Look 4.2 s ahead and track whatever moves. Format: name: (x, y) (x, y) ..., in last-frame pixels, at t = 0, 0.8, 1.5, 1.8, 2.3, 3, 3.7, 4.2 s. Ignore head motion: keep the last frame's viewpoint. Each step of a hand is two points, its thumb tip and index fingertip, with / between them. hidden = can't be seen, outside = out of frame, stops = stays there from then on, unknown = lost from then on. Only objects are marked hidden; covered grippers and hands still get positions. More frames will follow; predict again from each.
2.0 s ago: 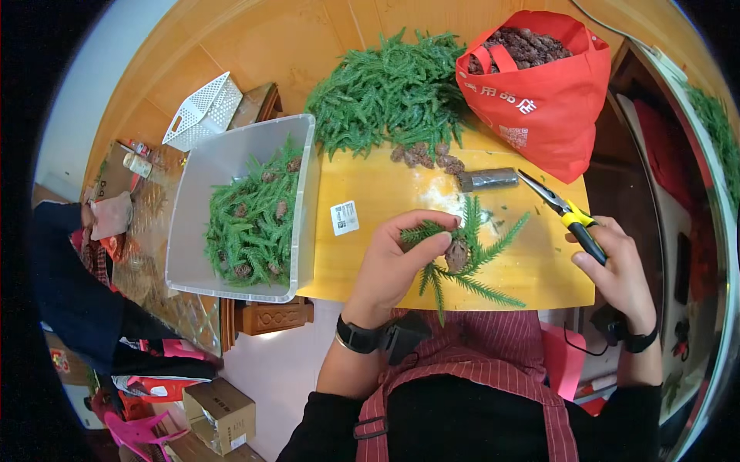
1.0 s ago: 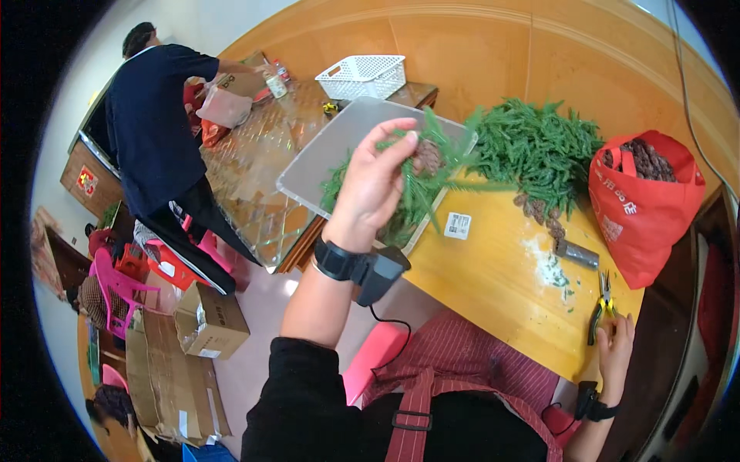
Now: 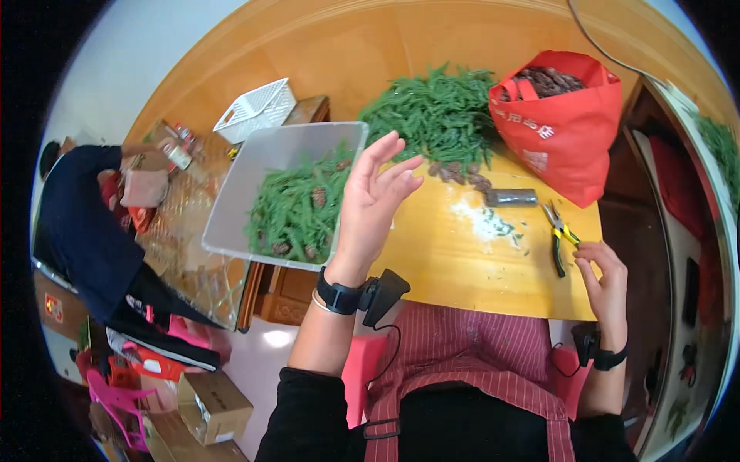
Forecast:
green artificial pine sprig ring: hidden hidden hidden (445, 105) (454, 124) (494, 140) (495, 140) (493, 152)
left hand: (406, 168)/(397, 138) (421, 145)/(429, 142) (404, 155)/(414, 150) (406, 156)/(419, 150) (414, 146)/(423, 139) (483, 150)/(485, 134) (483, 146)/(483, 133) (493, 156)/(494, 118)
right hand: (588, 257)/(584, 260) (489, 175)/(490, 167) (458, 122)/(462, 112) (442, 109)/(447, 96) (465, 119)/(461, 122) (517, 142)/(524, 137) (525, 134)/(520, 126) (515, 148)/(513, 129)

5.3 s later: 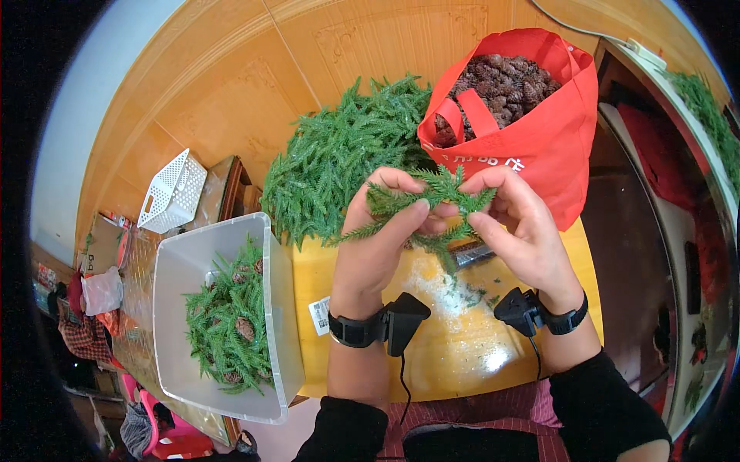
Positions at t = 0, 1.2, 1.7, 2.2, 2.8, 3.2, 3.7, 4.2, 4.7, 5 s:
yellow and black needle-nose pliers: (562, 288) (562, 288) (562, 288) (562, 288) (562, 288) (562, 288) (562, 288) (528, 251) (545, 335) (526, 341)
green artificial pine sprig ring: (437, 208) (458, 201) (462, 202) (463, 203) (461, 213) (447, 227) (483, 316) (476, 378) (454, 384) (449, 373)
left hand: (422, 205)/(415, 189) (433, 201)/(423, 196) (442, 197)/(431, 198) (437, 198)/(426, 200) (440, 221)/(403, 157) (443, 228)/(436, 204) (470, 330)/(468, 315) (465, 393)/(465, 392) (448, 387)/(442, 377) (442, 378)/(436, 364)
right hand: (474, 222)/(467, 192) (459, 234)/(488, 155) (462, 232)/(493, 161) (469, 228)/(487, 165) (477, 235)/(483, 182) (456, 263)/(459, 179) (535, 314)/(535, 281) (545, 306)/(556, 275) (580, 417)/(560, 409) (548, 430)/(536, 418)

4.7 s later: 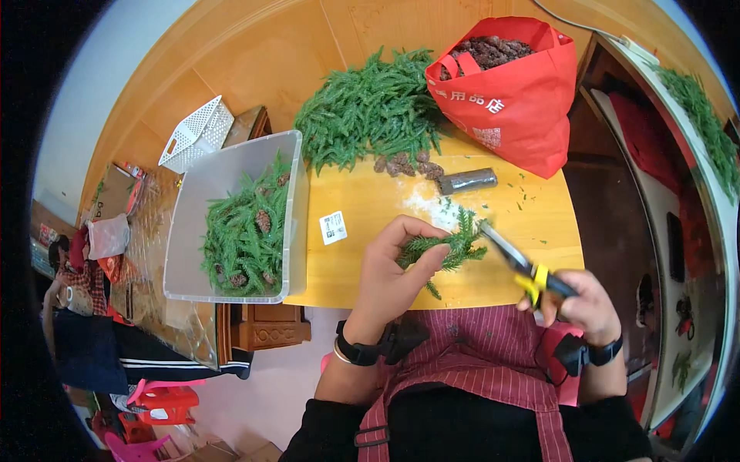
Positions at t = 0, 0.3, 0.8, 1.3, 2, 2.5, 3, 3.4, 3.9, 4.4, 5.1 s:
yellow and black needle-nose pliers: (532, 276) (513, 277) (503, 261) (486, 245) (470, 242) (462, 243) (463, 243) (469, 247) (509, 213) (542, 223) (533, 170)
green artificial pine sprig ring: (446, 247) (443, 236) (443, 240) (443, 246) (436, 252) (432, 254) (431, 251) (433, 257) (425, 250) (427, 221) (442, 205)
left hand: (442, 251)/(437, 239) (437, 240)/(432, 228) (440, 242)/(436, 233) (445, 245)/(440, 237) (440, 243)/(435, 238) (433, 244)/(432, 240) (432, 245)/(428, 240) (436, 247)/(430, 240) (418, 253)/(414, 241) (422, 234)/(417, 206) (432, 229)/(430, 212)
right hand: (565, 303)/(546, 306) (535, 319)/(523, 309) (523, 304)/(511, 287) (511, 296)/(499, 279) (494, 287)/(495, 279) (486, 281)/(496, 278) (486, 278)/(501, 275) (494, 281)/(508, 275) (522, 254)/(525, 242) (552, 259)/(559, 242) (481, 218)/(469, 204)

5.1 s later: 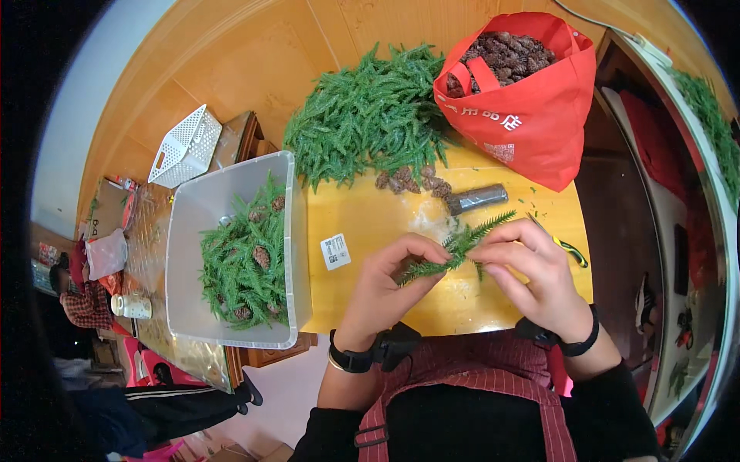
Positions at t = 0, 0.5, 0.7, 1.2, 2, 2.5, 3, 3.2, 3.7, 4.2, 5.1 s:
yellow and black needle-nose pliers: (563, 245) (563, 245) (563, 245) (563, 245) (563, 239) (516, 283) (512, 283) (510, 284) (507, 285) (509, 285) (538, 237)
green artificial pine sprig ring: (451, 253) (463, 268) (465, 275) (464, 274) (494, 269) (511, 284) (521, 283) (520, 283) (523, 278) (527, 275) (477, 284)
left hand: (440, 276)/(437, 259) (448, 284)/(449, 273) (449, 285)/(449, 266) (452, 280)/(450, 258) (460, 279)/(463, 264) (463, 283)/(463, 269) (463, 287)/(461, 273) (463, 287)/(464, 271) (460, 286)/(460, 273) (466, 287)/(461, 276) (443, 282)/(443, 269)
right hand: (493, 268)/(481, 256) (484, 270)/(477, 258) (484, 272)/(484, 261) (481, 278)/(483, 261) (566, 261)/(563, 260) (520, 313)/(529, 293) (518, 305)/(536, 294) (518, 303)/(533, 292) (515, 307)/(526, 288) (524, 299)/(533, 288) (539, 272)/(557, 264)

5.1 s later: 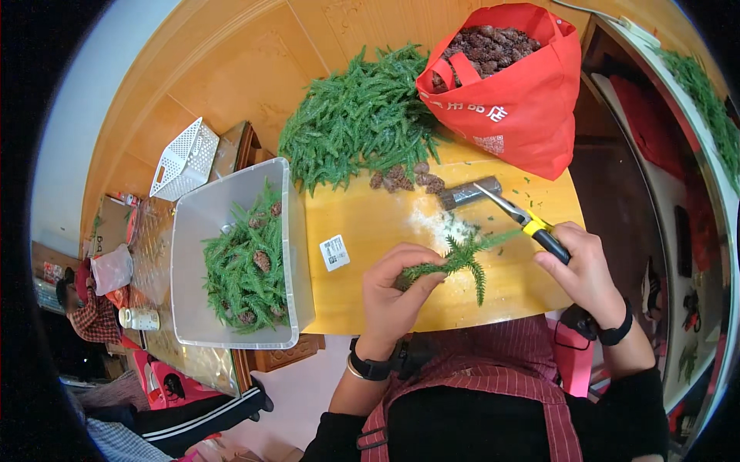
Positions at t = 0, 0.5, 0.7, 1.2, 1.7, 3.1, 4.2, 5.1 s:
yellow and black needle-nose pliers: (531, 224) (553, 235) stops
green artificial pine sprig ring: (451, 260) (410, 259) (382, 258) stops
small brown pine cone: hidden hidden hidden hidden hidden (449, 243) (454, 268) (460, 269)
thin brown wire piece: hidden hidden hidden hidden (422, 222) (478, 249) (471, 273) (474, 270)
left hand: (439, 274)/(438, 261) (406, 247)/(403, 233) (400, 234)/(391, 214) (434, 197)/(435, 192) (401, 232)/(397, 228) (453, 256)/(445, 229) (481, 285)/(449, 253) (465, 284)/(453, 254)
right hand: (536, 260)/(555, 251) (561, 265)/(569, 252) (559, 266)/(566, 253) (522, 252)/(531, 236) (483, 241)/(483, 223) (502, 252)/(497, 247) (487, 274)/(486, 268) (485, 272)/(486, 263)

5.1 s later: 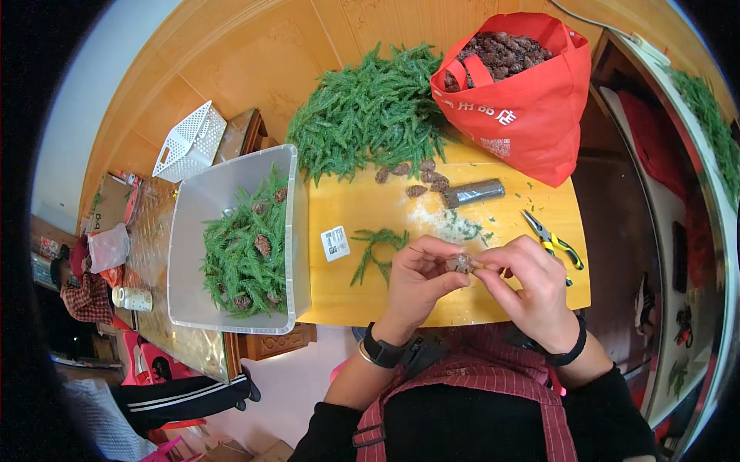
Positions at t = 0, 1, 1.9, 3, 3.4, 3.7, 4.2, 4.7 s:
small brown pine cone: (460, 264) (455, 272) (458, 275) (478, 291) (479, 285) (478, 277) (477, 267) (478, 269)
thin brown wire piece: (474, 266) (451, 261) (448, 260) (487, 264) (487, 270) (488, 259) (484, 238) (486, 247)
left hand: (465, 280)/(454, 250) (435, 255)/(465, 256) (452, 267)/(470, 260) (473, 287)/(491, 280) (476, 288)/(491, 277) (475, 281)/(488, 264) (473, 274)/(477, 249) (471, 274)/(475, 251)
right hand: (485, 269)/(487, 260) (483, 273)/(488, 265) (476, 299)/(480, 242) (485, 308)/(480, 276) (484, 292)/(483, 274) (486, 278)/(482, 262) (492, 262)/(499, 255) (496, 256)/(503, 251)

